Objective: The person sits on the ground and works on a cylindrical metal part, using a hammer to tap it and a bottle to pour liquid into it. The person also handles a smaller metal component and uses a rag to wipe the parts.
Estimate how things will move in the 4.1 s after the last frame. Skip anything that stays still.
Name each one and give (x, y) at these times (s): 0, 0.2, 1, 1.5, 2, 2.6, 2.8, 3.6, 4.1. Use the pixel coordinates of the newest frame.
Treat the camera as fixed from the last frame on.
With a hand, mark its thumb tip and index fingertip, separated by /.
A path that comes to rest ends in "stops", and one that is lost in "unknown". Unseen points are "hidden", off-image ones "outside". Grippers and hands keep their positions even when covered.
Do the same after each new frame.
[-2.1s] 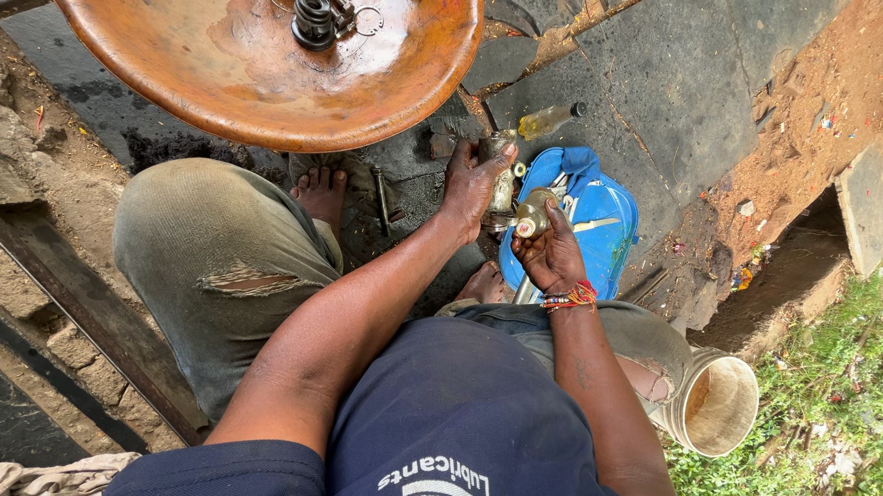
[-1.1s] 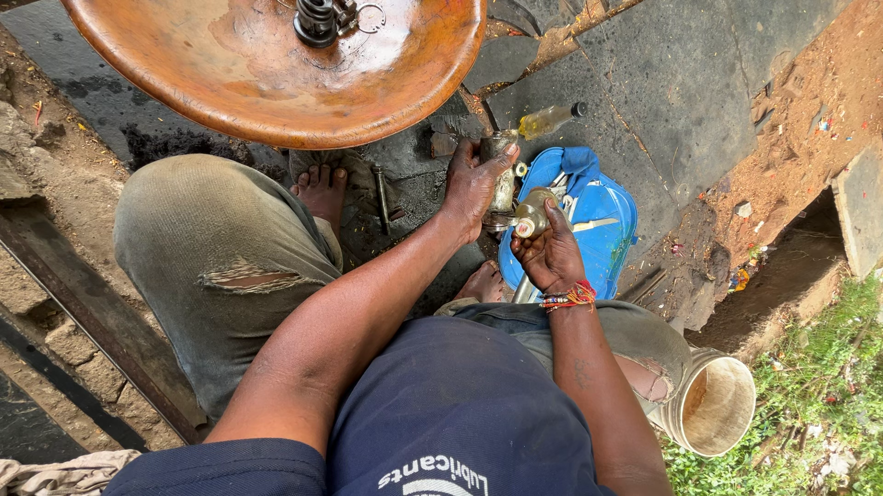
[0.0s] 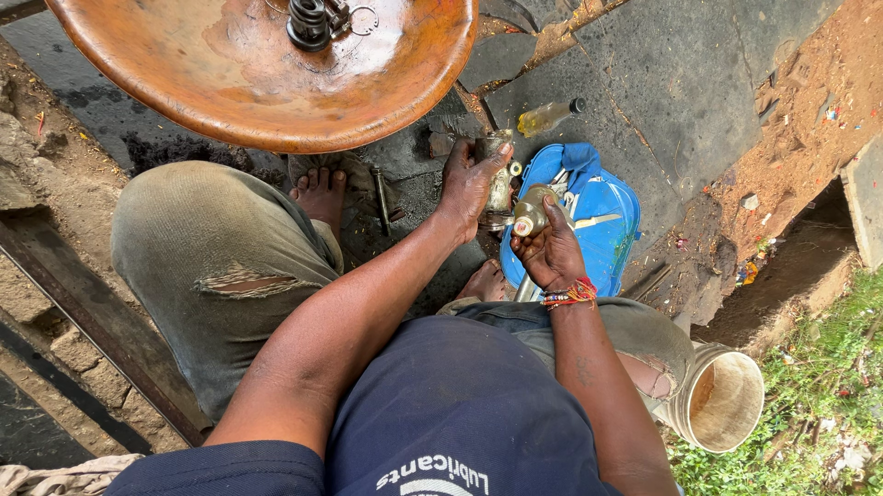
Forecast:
cylindrical metal part: (498, 182) (502, 182) (508, 182) (508, 182) (511, 181) (505, 177) (501, 174) (480, 178) (455, 172)
small oily bottle with white neck: (533, 212) (531, 212) (530, 214) (530, 213) (528, 214) (525, 217) (519, 220) (481, 238) (460, 258)
left hand: (507, 149)/(493, 148) (512, 150)/(498, 146) (524, 151)/(507, 141) (524, 151)/(508, 141) (530, 152)/(513, 139) (517, 139)/(503, 139) (508, 136)/(497, 141) (488, 139)/(479, 137) (457, 138)/(452, 139)
right hand: (552, 197)/(532, 198) (552, 198)/(531, 197) (549, 200)/(527, 202) (549, 200)/(528, 199) (547, 200)/(524, 204) (540, 201)/(521, 204) (530, 203)/(515, 207) (477, 242)/(492, 239) (455, 259)/(471, 250)

